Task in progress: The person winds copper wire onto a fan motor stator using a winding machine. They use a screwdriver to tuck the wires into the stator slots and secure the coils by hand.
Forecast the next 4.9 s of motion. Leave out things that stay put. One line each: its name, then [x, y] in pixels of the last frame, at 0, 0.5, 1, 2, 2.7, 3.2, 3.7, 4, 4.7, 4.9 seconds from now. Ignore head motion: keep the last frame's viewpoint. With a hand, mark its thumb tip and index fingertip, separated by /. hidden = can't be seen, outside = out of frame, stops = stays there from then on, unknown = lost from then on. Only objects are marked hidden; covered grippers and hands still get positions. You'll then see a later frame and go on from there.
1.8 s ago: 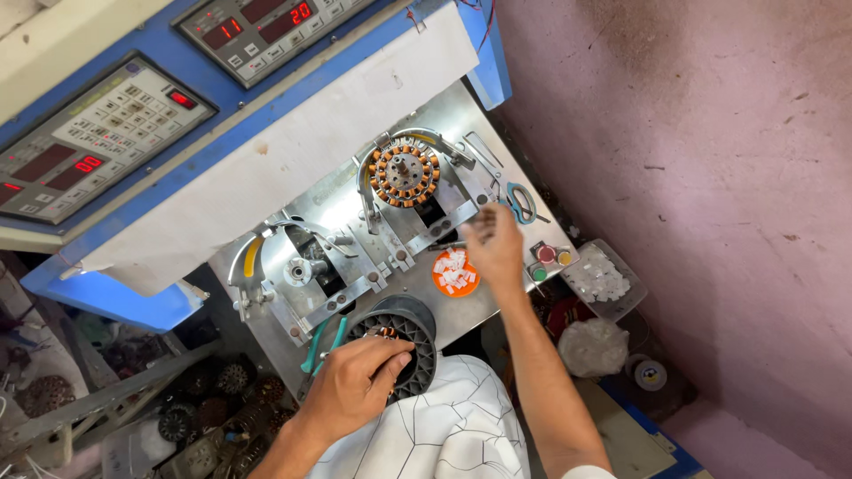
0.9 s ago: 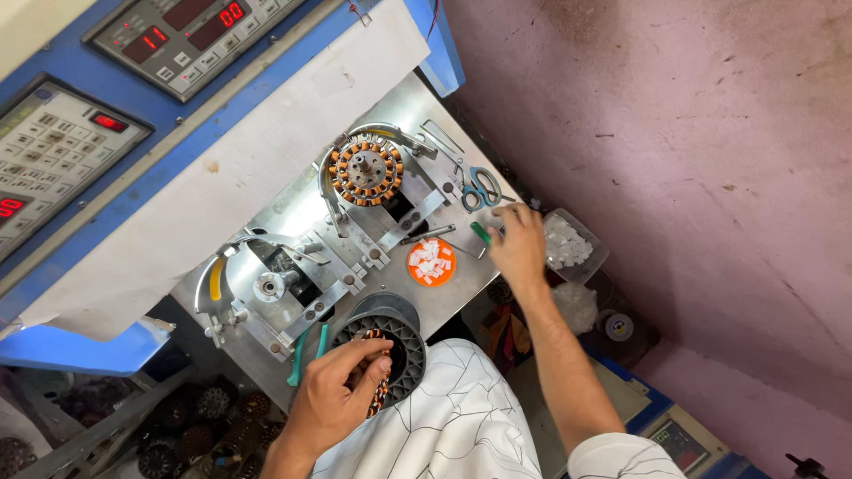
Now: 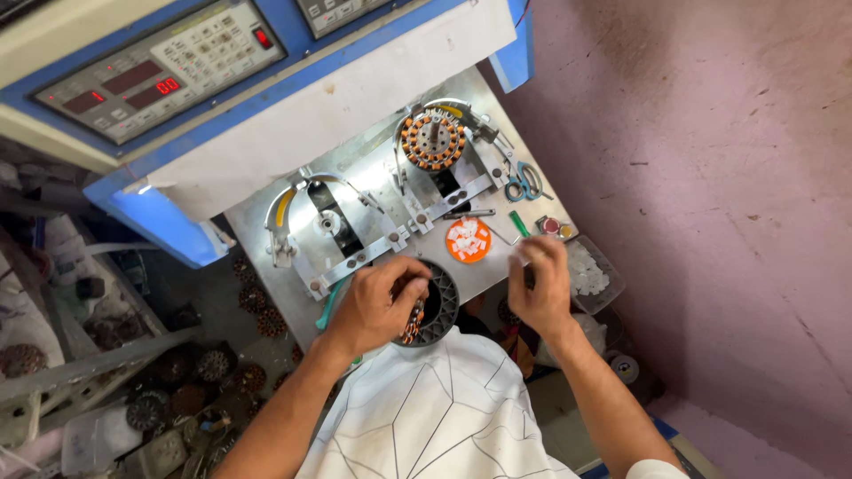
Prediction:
copper-wound stator with steel shaft: [411, 314] [401, 329] [409, 320] [404, 309] [399, 306] [402, 304] [397, 306] [398, 307] [403, 309] [403, 314]
left hand: [424, 282]/[424, 274] [428, 290]/[430, 284] [409, 319]/[408, 311] [404, 317]/[409, 309] [401, 324]/[408, 318] stops
right hand: [515, 257]/[521, 244] [471, 319]/[462, 307] [474, 322]/[483, 314] [425, 318]/[422, 310] [421, 327]/[425, 319] [422, 326]/[424, 318] [425, 313]/[430, 307] [425, 319]/[428, 314] [420, 332]/[424, 327] [424, 329]/[428, 323]

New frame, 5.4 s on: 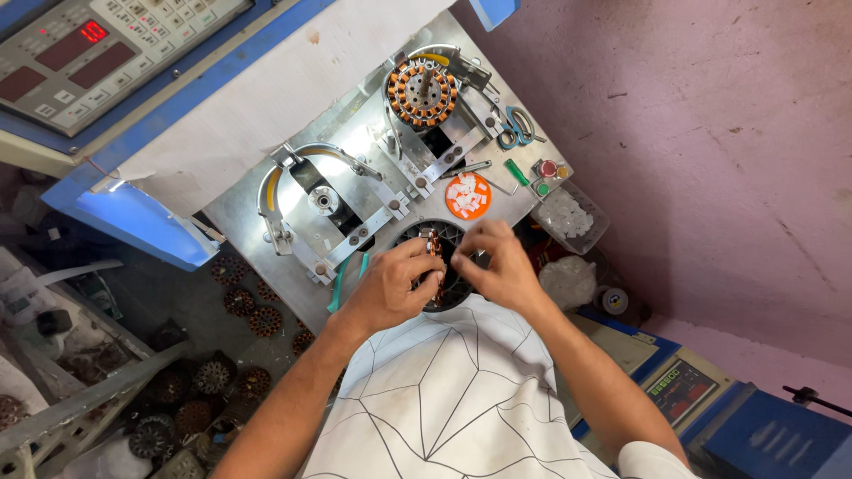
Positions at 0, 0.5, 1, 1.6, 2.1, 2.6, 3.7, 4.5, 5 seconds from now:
left hand: [436, 278]/[440, 271] [438, 279]/[441, 270] [439, 281]/[442, 272] [437, 279]/[439, 274] [440, 279]/[440, 277] [440, 279]/[436, 277] [400, 244]/[405, 241] [401, 263]/[400, 253] [413, 266]/[416, 261]
right hand: [455, 273]/[461, 266] [453, 283]/[458, 277] [455, 282]/[458, 276] [458, 286]/[462, 280] [459, 272]/[466, 270] [481, 280]/[485, 273] [456, 269]/[457, 252] [457, 271]/[462, 265] [448, 267]/[452, 261]

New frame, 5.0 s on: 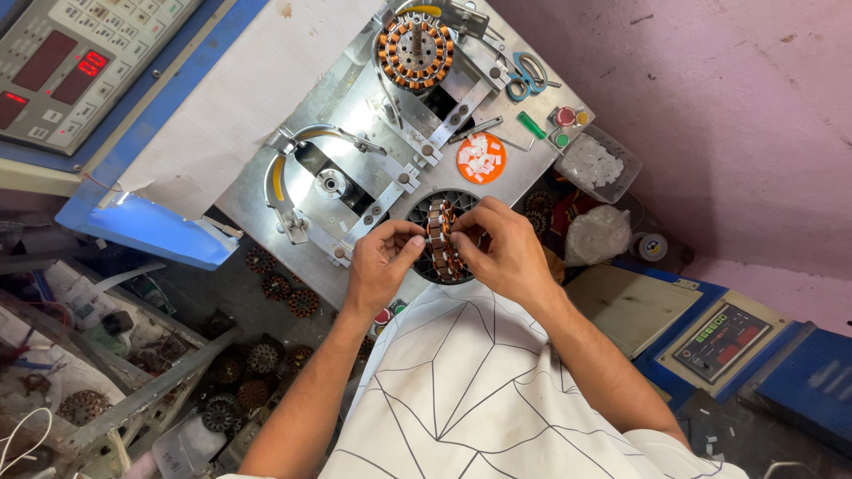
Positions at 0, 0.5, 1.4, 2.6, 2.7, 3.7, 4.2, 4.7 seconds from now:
copper-wound stator with steel shaft: [442, 241] [442, 239] [446, 235] [449, 231] [447, 232] [442, 218] [445, 220] [456, 214]
left hand: [421, 240]/[424, 235] [414, 235]/[415, 242] [384, 250]/[371, 239] [387, 263]/[391, 257] [373, 262]/[376, 256] [293, 240]/[288, 237] [292, 231]/[288, 228] [413, 233]/[410, 214]
right hand: [456, 239]/[460, 231] [454, 243]/[455, 228] [447, 296]/[465, 230] [458, 262]/[473, 229] [467, 254]/[476, 229] [415, 229]/[412, 217] [413, 230]/[411, 227] [426, 250]/[432, 207]

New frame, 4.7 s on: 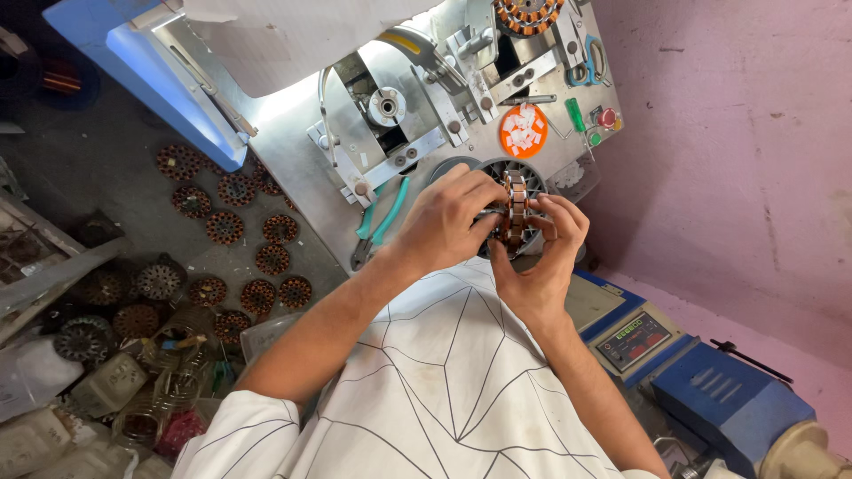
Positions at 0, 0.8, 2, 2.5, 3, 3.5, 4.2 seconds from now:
left hand: [493, 218]/[503, 200] [440, 184]/[438, 180] [389, 259]/[384, 252] [379, 261]/[377, 252] [509, 202]/[512, 174] [422, 194]/[421, 170] [390, 164]/[380, 152]
right hand: [493, 239]/[542, 202] [493, 216]/[501, 204] [474, 252]/[491, 232] [401, 374]/[381, 351] [469, 350]/[460, 328] [552, 260]/[554, 248] [607, 182]/[615, 172]

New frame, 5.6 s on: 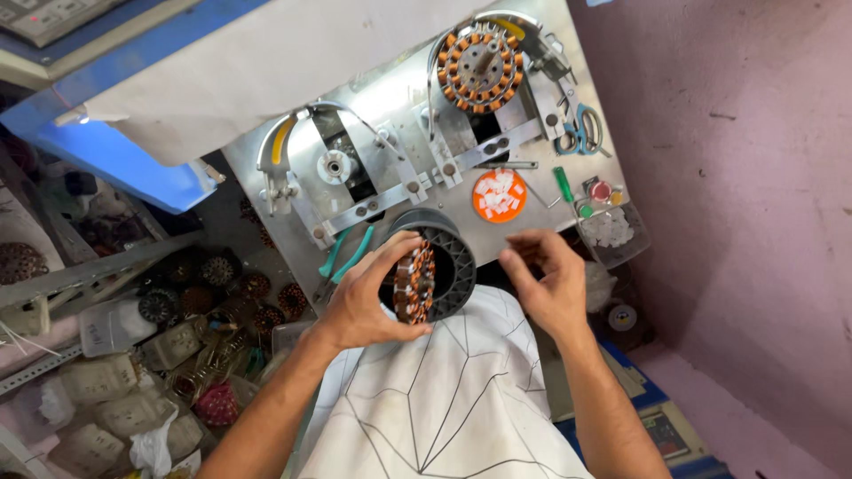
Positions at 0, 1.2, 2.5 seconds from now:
copper-wound stator with steel shaft: [414, 282] [411, 299] [396, 295]
left hand: [424, 330]/[415, 240] [323, 293]/[321, 288] [390, 338]/[381, 322]
right hand: [502, 256]/[513, 241] [409, 321]/[409, 305] [452, 337]/[458, 337]

